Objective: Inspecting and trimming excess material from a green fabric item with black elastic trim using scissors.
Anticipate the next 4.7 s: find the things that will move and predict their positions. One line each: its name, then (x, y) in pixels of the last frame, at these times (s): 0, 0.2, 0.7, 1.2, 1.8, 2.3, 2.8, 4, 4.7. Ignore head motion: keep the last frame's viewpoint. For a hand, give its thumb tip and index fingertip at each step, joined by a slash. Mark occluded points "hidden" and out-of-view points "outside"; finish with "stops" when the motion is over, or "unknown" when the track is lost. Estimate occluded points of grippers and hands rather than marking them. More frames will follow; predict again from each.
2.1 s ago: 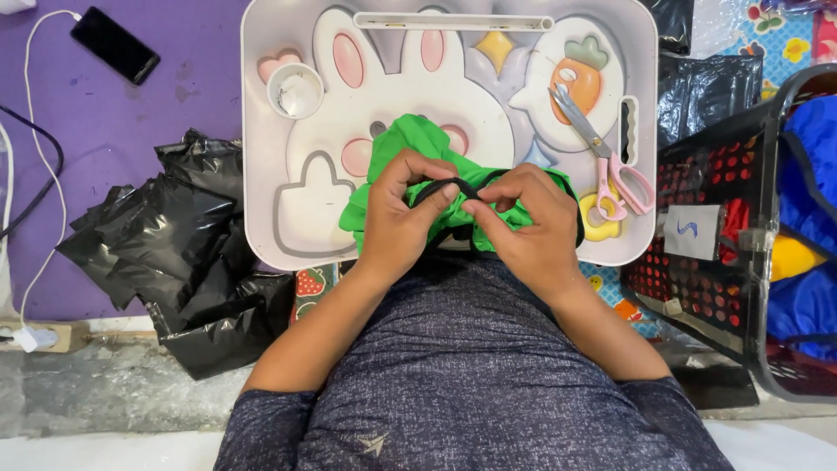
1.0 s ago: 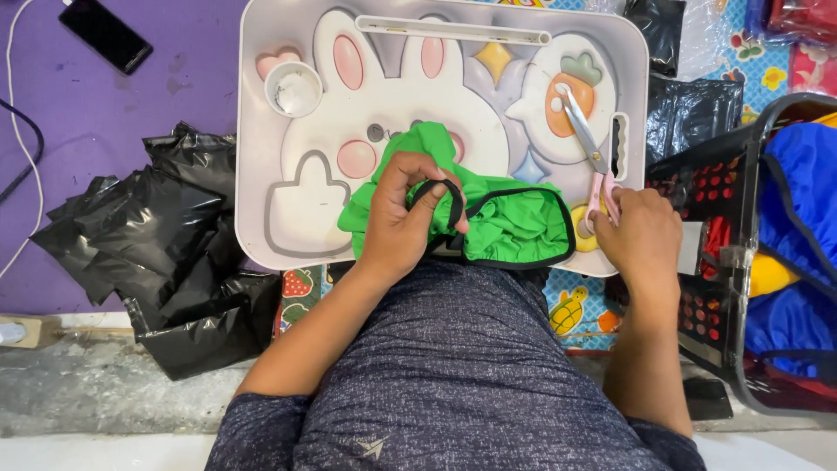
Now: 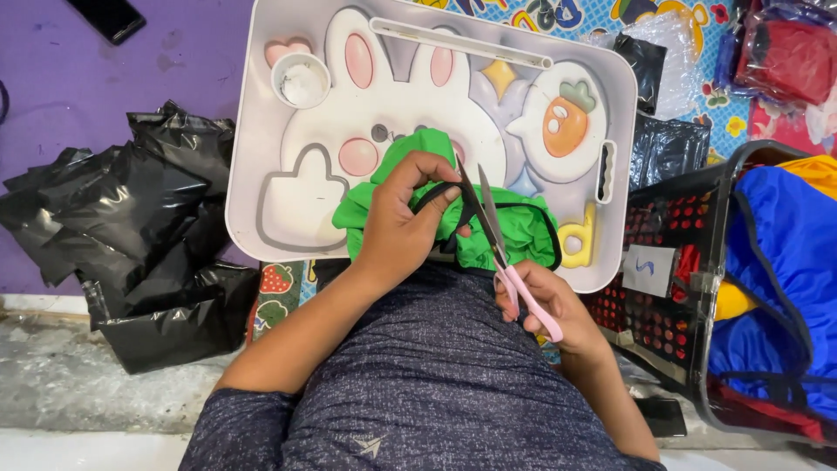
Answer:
green fabric cover with black elastic trim: (455, 203) (455, 204) (453, 205) (454, 205) (452, 207) (453, 206) (451, 207) (447, 176) (457, 175)
pink-handled scissors: (501, 255) (497, 257) (494, 250) (495, 256) (506, 254) (491, 253) (586, 176) stops
left hand: (463, 188)/(461, 179) (456, 189)/(453, 182) (456, 190)/(453, 183) (454, 191)/(451, 185) (451, 193)/(447, 184) (450, 192)/(447, 186) (454, 189)/(462, 181) (435, 203)/(425, 214) (369, 164)/(354, 186)
right hand: (528, 327)/(498, 290) (520, 328)/(499, 290) (506, 316)/(502, 289) (515, 324)/(500, 290) (521, 322)/(505, 286) (504, 319)/(501, 291) (586, 233)/(601, 217) (543, 207)/(531, 225) (586, 213)/(580, 200)

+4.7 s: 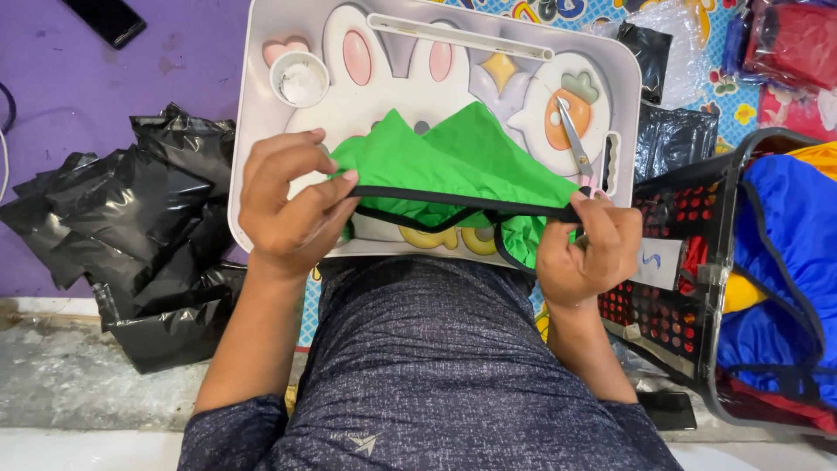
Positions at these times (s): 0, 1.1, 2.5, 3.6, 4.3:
green fabric cover with black elastic trim: (451, 170) (429, 168) (462, 177) (441, 177) (421, 177)
left hand: (362, 160)/(348, 182) (235, 145)/(202, 164) (372, 142)/(397, 119) (319, 90)/(310, 71) (270, 157)/(221, 82)
right hand: (583, 205)/(577, 193) (598, 194)/(606, 195) (483, 216)/(492, 213) (442, 261)/(437, 254) (552, 230)/(584, 199)

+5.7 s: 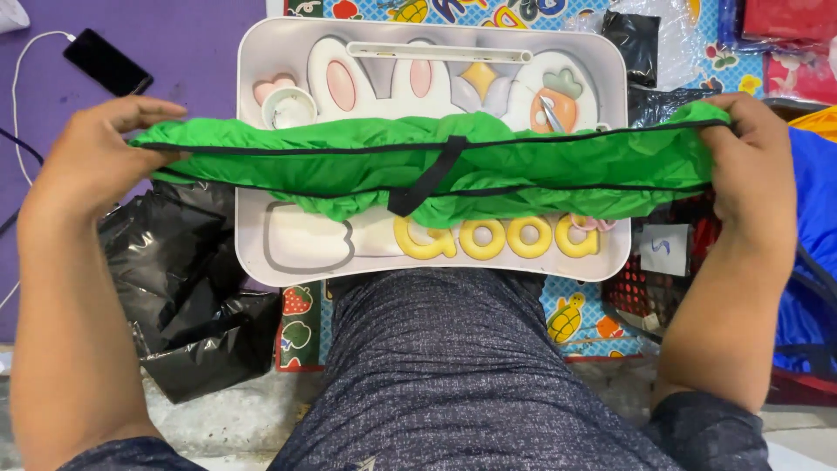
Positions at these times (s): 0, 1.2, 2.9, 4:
green fabric cover with black elastic trim: (432, 164) hidden (449, 78) (453, 134)
pink-handled scissors: (556, 120) (556, 120) (556, 120) (647, 209)
left hand: (172, 158)/(177, 113) (31, 161)/(52, 166) (88, 175)/(114, 117) (412, 172)/(415, 163)
right hand: (706, 126)/(696, 110) (770, 151)/(752, 157) (798, 145)/(780, 153) (554, 231)/(608, 222)

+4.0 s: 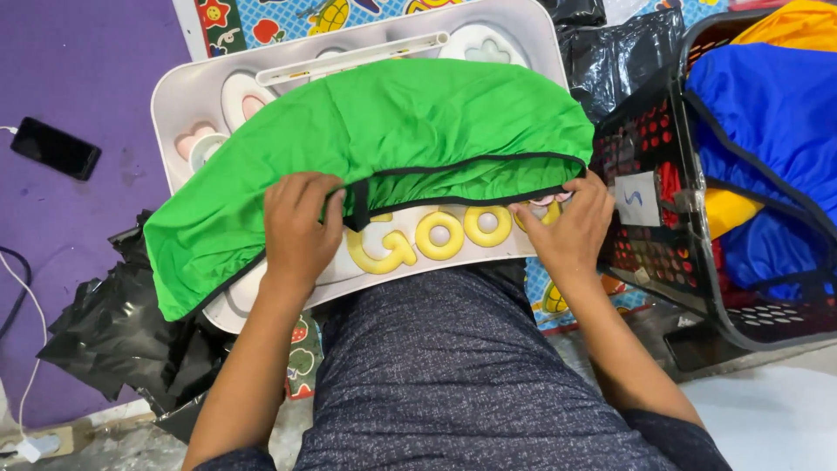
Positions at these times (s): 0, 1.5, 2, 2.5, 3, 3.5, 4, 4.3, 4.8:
green fabric cover with black elastic trim: (379, 137) (378, 125) (372, 120) (384, 119) (387, 116) (398, 117) (394, 120) (398, 122) (391, 128)
left hand: (343, 189)/(342, 180) (348, 156)/(339, 142) (350, 161)/(352, 141) (370, 138)/(360, 126) (371, 151)/(371, 132) (360, 187)/(364, 164) (351, 190)/(356, 159) (334, 178)/(347, 159) (304, 184)/(321, 169)
right hand: (516, 209)/(566, 190) (591, 209)/(576, 204) (540, 255)/(566, 263) (607, 217)/(592, 212) (378, 219)/(367, 192) (377, 205)/(390, 181) (552, 162)/(555, 144) (600, 165)/(594, 155) (587, 196)/(574, 197)

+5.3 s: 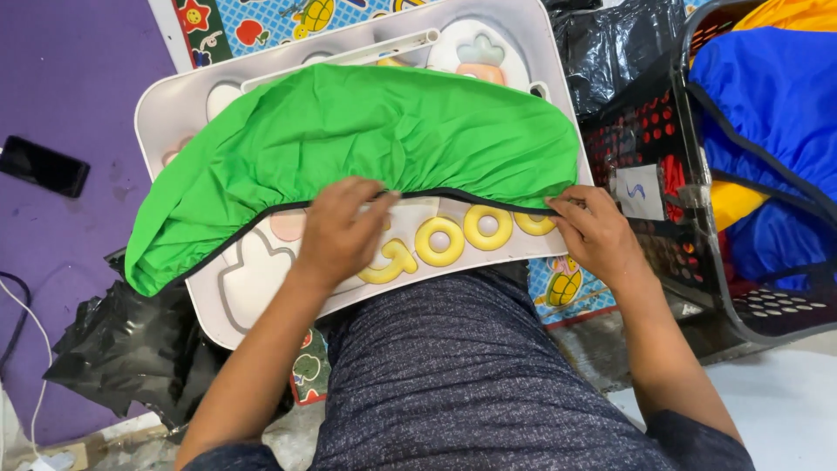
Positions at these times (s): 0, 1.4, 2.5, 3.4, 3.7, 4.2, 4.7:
green fabric cover with black elastic trim: (360, 137) (334, 153) (340, 153) (332, 149) (327, 150) (330, 151) (346, 165)
left hand: (390, 212)/(398, 195) (440, 221)/(436, 175) (197, 229)/(155, 212) (153, 263)/(134, 238) (115, 231)/(138, 225) (102, 204)/(128, 239) (109, 197)/(105, 210)
right hand: (553, 213)/(549, 202) (438, 211)/(424, 175) (441, 212)/(422, 188) (416, 55)/(411, 47) (414, 58)/(395, 25) (356, 204)/(333, 192) (372, 237)/(361, 221)

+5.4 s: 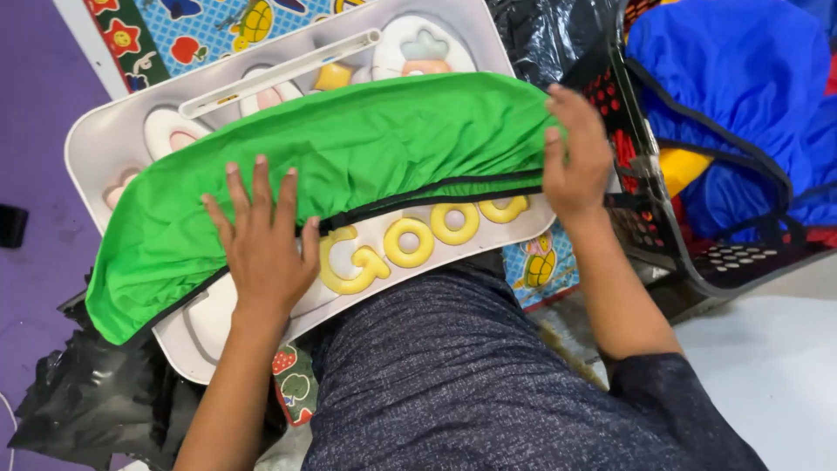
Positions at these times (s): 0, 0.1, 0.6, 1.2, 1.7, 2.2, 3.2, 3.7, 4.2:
green fabric cover with black elastic trim: (327, 157) (329, 149) (323, 153) (304, 167) (300, 170) (287, 173) (289, 171) (277, 176) (282, 172)
small translucent plastic piece: hidden hidden hidden hidden (550, 155) (496, 157) (451, 141) (457, 133) (420, 104)
left hand: (316, 215)/(294, 168) (359, 217)/(357, 172) (411, 209)/(425, 174) (429, 212)/(432, 200) (449, 220)/(463, 209) (468, 249)/(481, 217) (413, 207)/(426, 190) (396, 210)/(405, 199) (404, 228)/(415, 222)
right hand: (552, 133)/(545, 99) (594, 125)/(593, 92) (508, 207)/(525, 199) (514, 191)/(529, 188) (553, 168)/(555, 161) (502, 172)/(501, 162) (462, 152)/(460, 145) (462, 157)/(456, 125) (427, 127)/(409, 111)

